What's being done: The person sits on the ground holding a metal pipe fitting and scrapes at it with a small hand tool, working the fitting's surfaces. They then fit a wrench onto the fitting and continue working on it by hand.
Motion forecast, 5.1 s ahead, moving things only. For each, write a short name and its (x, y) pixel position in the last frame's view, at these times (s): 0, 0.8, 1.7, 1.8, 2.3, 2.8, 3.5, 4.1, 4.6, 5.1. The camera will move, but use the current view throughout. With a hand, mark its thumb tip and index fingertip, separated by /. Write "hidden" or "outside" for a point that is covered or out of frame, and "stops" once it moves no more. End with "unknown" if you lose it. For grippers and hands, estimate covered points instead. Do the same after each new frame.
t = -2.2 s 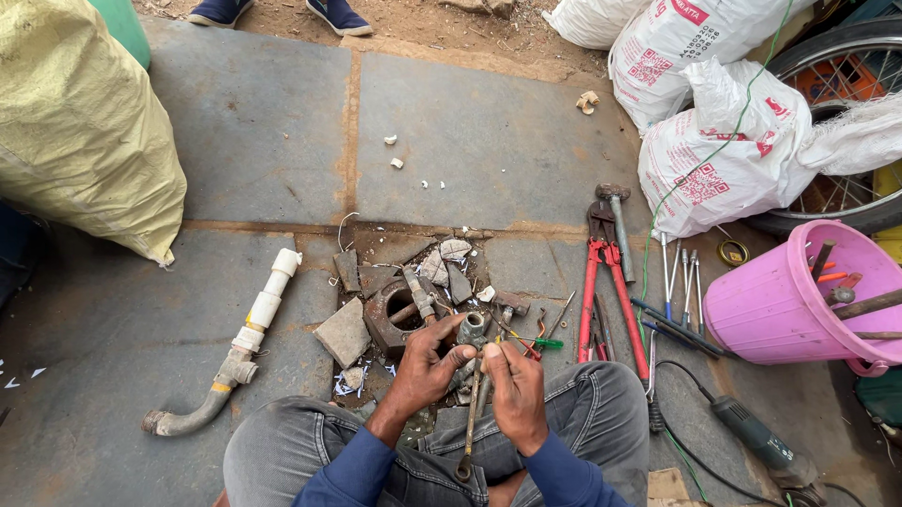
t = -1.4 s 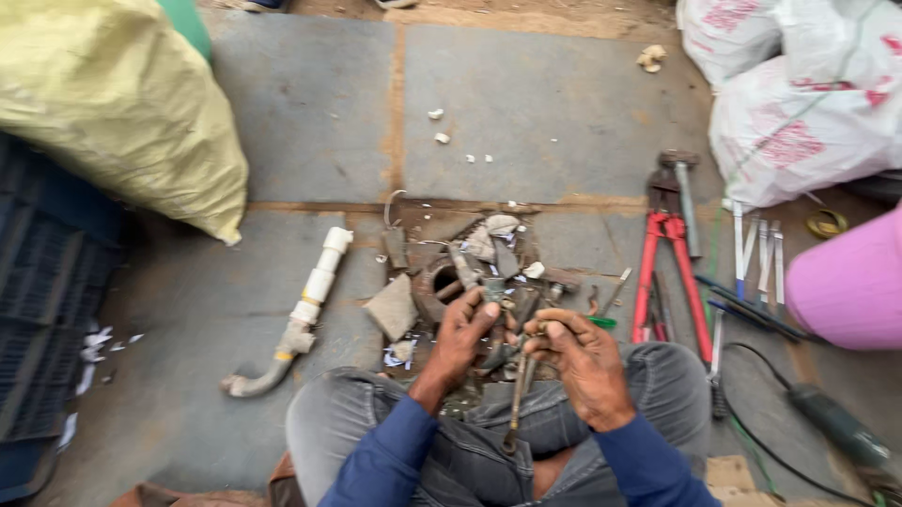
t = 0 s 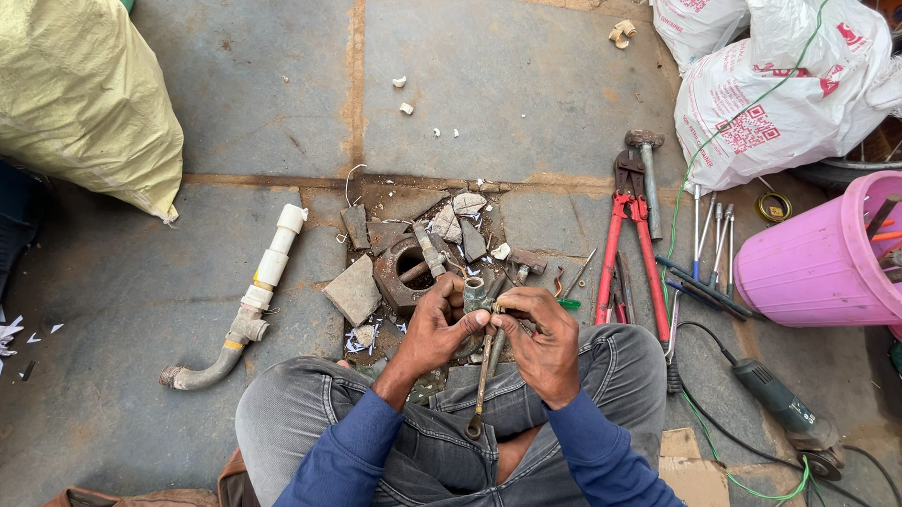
right hand: (494, 317)/(501, 300) (496, 314)/(499, 296) (496, 309)/(497, 293) (497, 309)/(498, 294) (494, 308)/(501, 290) (494, 299)/(502, 295) (504, 302)/(509, 291) stops

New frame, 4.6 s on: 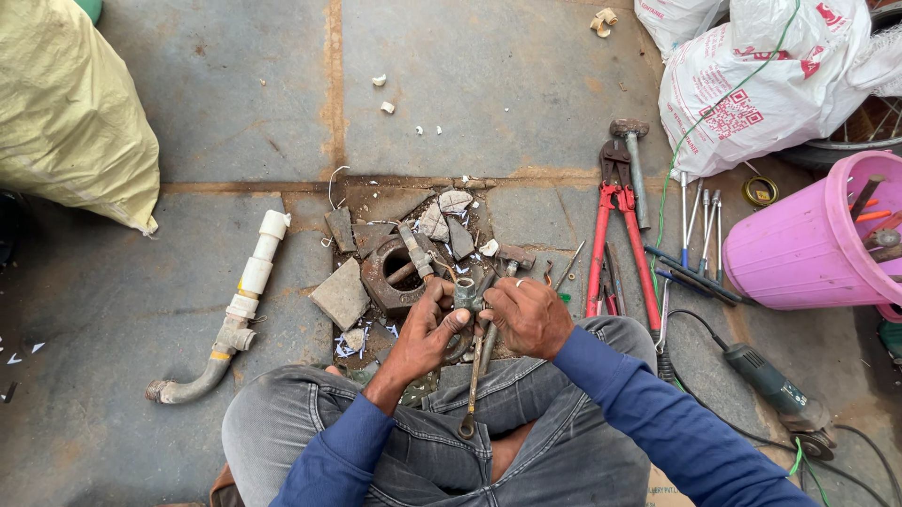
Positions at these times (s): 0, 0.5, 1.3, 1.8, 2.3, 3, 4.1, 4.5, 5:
metal tap fitting with curved spout: (467, 296) (464, 292) (464, 292) (468, 298) (456, 291) (421, 281) (418, 264) (421, 255) (430, 258)
rusty ring wrench: (474, 377) (474, 377) (474, 377) (474, 377) (474, 377) (474, 377) (480, 377) (522, 373) (527, 340)
left hand: (470, 310)/(465, 301) (469, 307)/(460, 298) (465, 306)/(459, 299) (469, 313)/(465, 304) (456, 301)/(457, 290) (431, 290)/(436, 282) (422, 271)/(431, 258) (428, 266)/(436, 258) (446, 272)/(447, 258)
right hand: (482, 312)/(489, 295) (486, 307)/(493, 310) (485, 312)/(491, 295) (484, 311)/(491, 300) (486, 299)/(489, 295) (567, 280)/(569, 275) (467, 376)/(484, 347) (511, 351)/(504, 340) (510, 337)/(512, 311)

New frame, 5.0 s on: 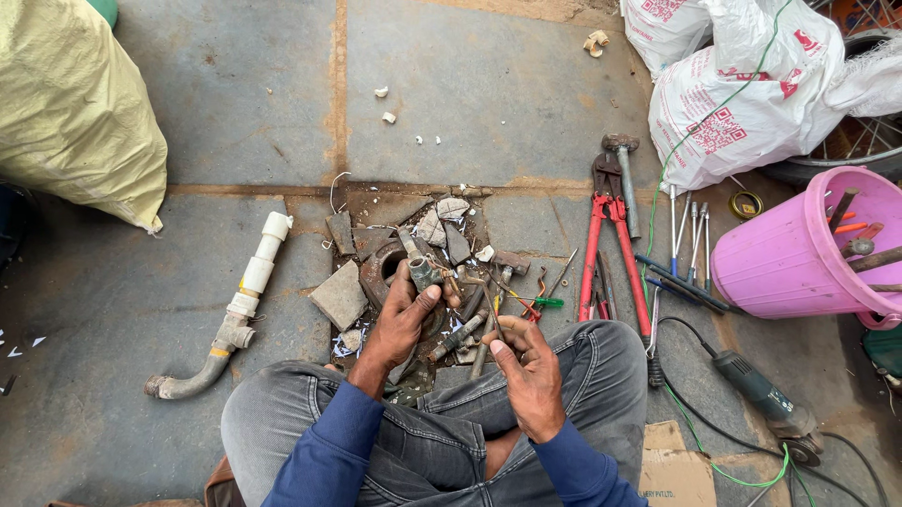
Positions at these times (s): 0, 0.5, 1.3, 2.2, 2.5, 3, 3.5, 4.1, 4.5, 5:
metal tap fitting with curved spout: (424, 275) (432, 279) (426, 284) (432, 311) (416, 297) (417, 291) (425, 294) (417, 298) (399, 295) (392, 281)
rusty ring wrench: (505, 345) (495, 346) (483, 363) (510, 393) (499, 388) (487, 356) (484, 346) (471, 348) (451, 349) (475, 328)
left hand: (438, 287)/(439, 275) (447, 292)/(439, 275) (428, 293)/(437, 280) (447, 323)/(433, 295) (421, 306)/(424, 292) (403, 287)/(433, 289) (413, 292)/(440, 297) (414, 293)/(434, 299) (399, 300)/(414, 295) (365, 269)/(400, 278)
right hand: (494, 345)/(497, 322) (485, 346)/(487, 324) (477, 355)/(477, 320) (495, 357)/(472, 331) (491, 357)/(481, 326) (486, 351)/(479, 319) (482, 353)/(475, 322) (471, 356)/(464, 330) (455, 359)/(446, 333) (474, 336)/(476, 317)

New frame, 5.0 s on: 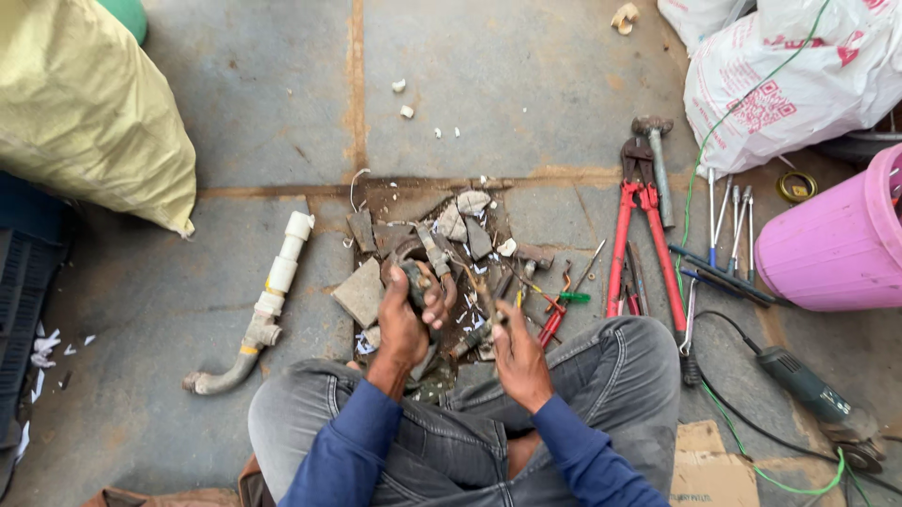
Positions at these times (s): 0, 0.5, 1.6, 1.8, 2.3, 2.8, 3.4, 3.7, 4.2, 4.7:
metal tap fitting with curved spout: (416, 279) (445, 289) (456, 296) (457, 295) (462, 301) (450, 302) (430, 298) (429, 294) (442, 286) (462, 282)
rusty ring wrench: (499, 324) (493, 374) stops
small orange-handled pliers: (567, 283) (567, 283) (567, 283) (567, 283) (567, 283) (567, 283) (567, 283) (565, 287) (572, 291) (500, 330)
left hand: (390, 268)/(424, 276) (430, 284)/(460, 293) (451, 298)/(469, 304) (454, 298)/(469, 303) (466, 310)/(473, 302) (466, 320)/(459, 301) (453, 307)/(446, 298) (446, 311)/(443, 292) (452, 308)/(454, 281) (462, 297)/(467, 275)
right hand: (498, 332)/(501, 313) (483, 335)/(490, 325) (477, 311)/(482, 328) (478, 312)/(485, 324) (482, 319)/(488, 330) (512, 316)/(502, 330) (572, 273)/(580, 270) (559, 287)/(572, 285) (565, 274)/(574, 281) (511, 304)/(499, 296)

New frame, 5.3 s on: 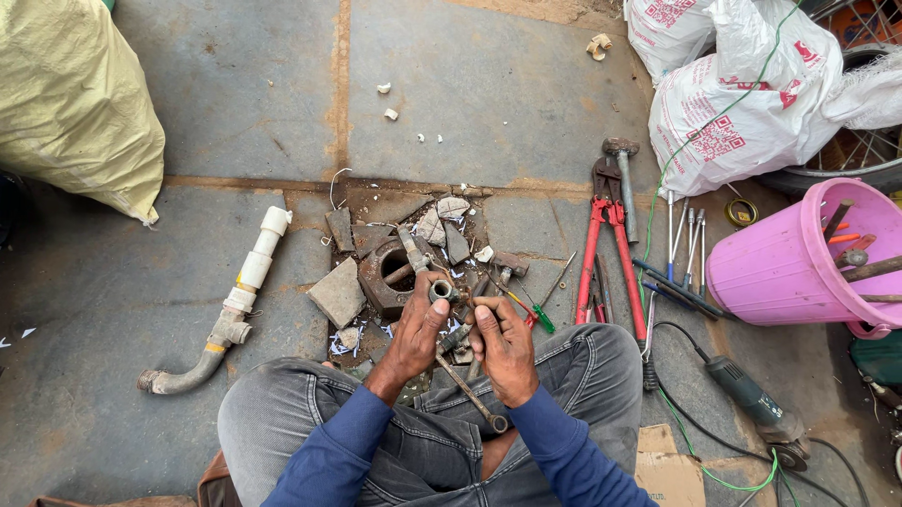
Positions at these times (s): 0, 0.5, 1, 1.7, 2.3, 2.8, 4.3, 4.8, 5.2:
metal tap fitting with curved spout: (441, 293) (433, 288) (434, 290) (423, 296) (413, 297) (407, 300) (460, 392) (468, 426) (455, 430)
small orange-handled pliers: (476, 327) (468, 316) (466, 316) (463, 317) (456, 326) (452, 329) (499, 378) (507, 415) (492, 419)
left hand: (441, 300)/(447, 285) (428, 289)/(445, 290) (435, 290)/(446, 292) (426, 297)/(436, 298) (398, 294)/(422, 296) (384, 292)/(417, 299) (474, 407)/(466, 371) (480, 449)/(474, 409) (478, 443)/(453, 399)
right hand: (481, 309)/(470, 305) (464, 311)/(460, 307) (461, 313)/(462, 306) (454, 311)/(457, 310) (460, 316)/(441, 338) (440, 320)/(443, 330) (499, 393)/(492, 372) (495, 420)/(502, 396) (494, 422)/(466, 423)

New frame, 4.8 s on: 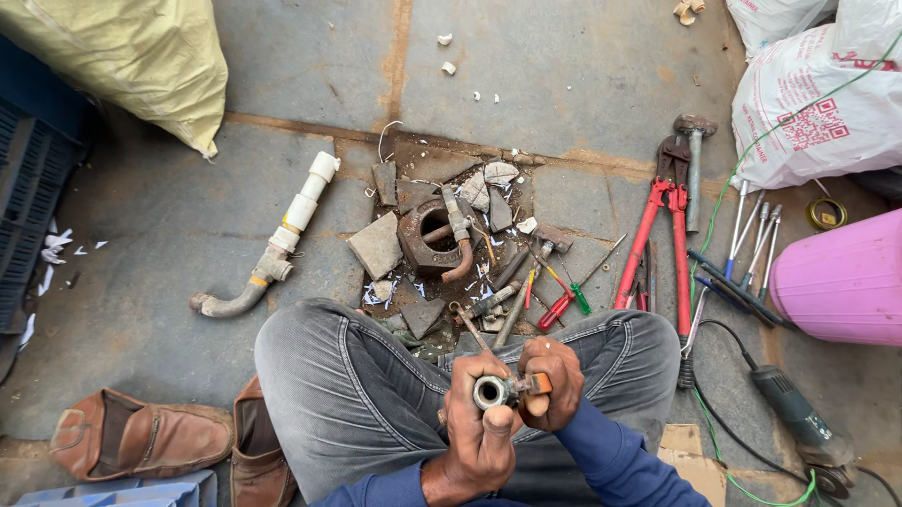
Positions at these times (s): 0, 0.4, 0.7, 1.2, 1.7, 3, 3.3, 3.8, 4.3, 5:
metal tap fitting with curved spout: (492, 392) (479, 393) (479, 395) (469, 366) (460, 369) (475, 382) (470, 391) (452, 369) (431, 362) (458, 335)
small orange-handled pliers: (536, 384) (501, 383) (494, 397) (486, 390) (494, 410) (522, 405) (515, 427) (507, 408) (486, 399) (494, 354)
left hand: (501, 414)/(500, 377) (500, 409)/(480, 364) (499, 402)/(480, 364) (493, 388)/(474, 340) (486, 393)/(463, 344) (452, 386)/(486, 336) (453, 334)/(488, 357) (423, 321)/(461, 356) (399, 326)/(438, 351) (432, 311)/(454, 309)
right hand: (519, 390)/(529, 370) (518, 392)/(489, 390) (511, 388)/(467, 396) (503, 370)/(465, 399) (502, 379)/(490, 418) (507, 429)/(534, 415) (503, 450)/(540, 423) (490, 426)/(524, 408) (470, 415)/(502, 408) (507, 345)/(503, 381)

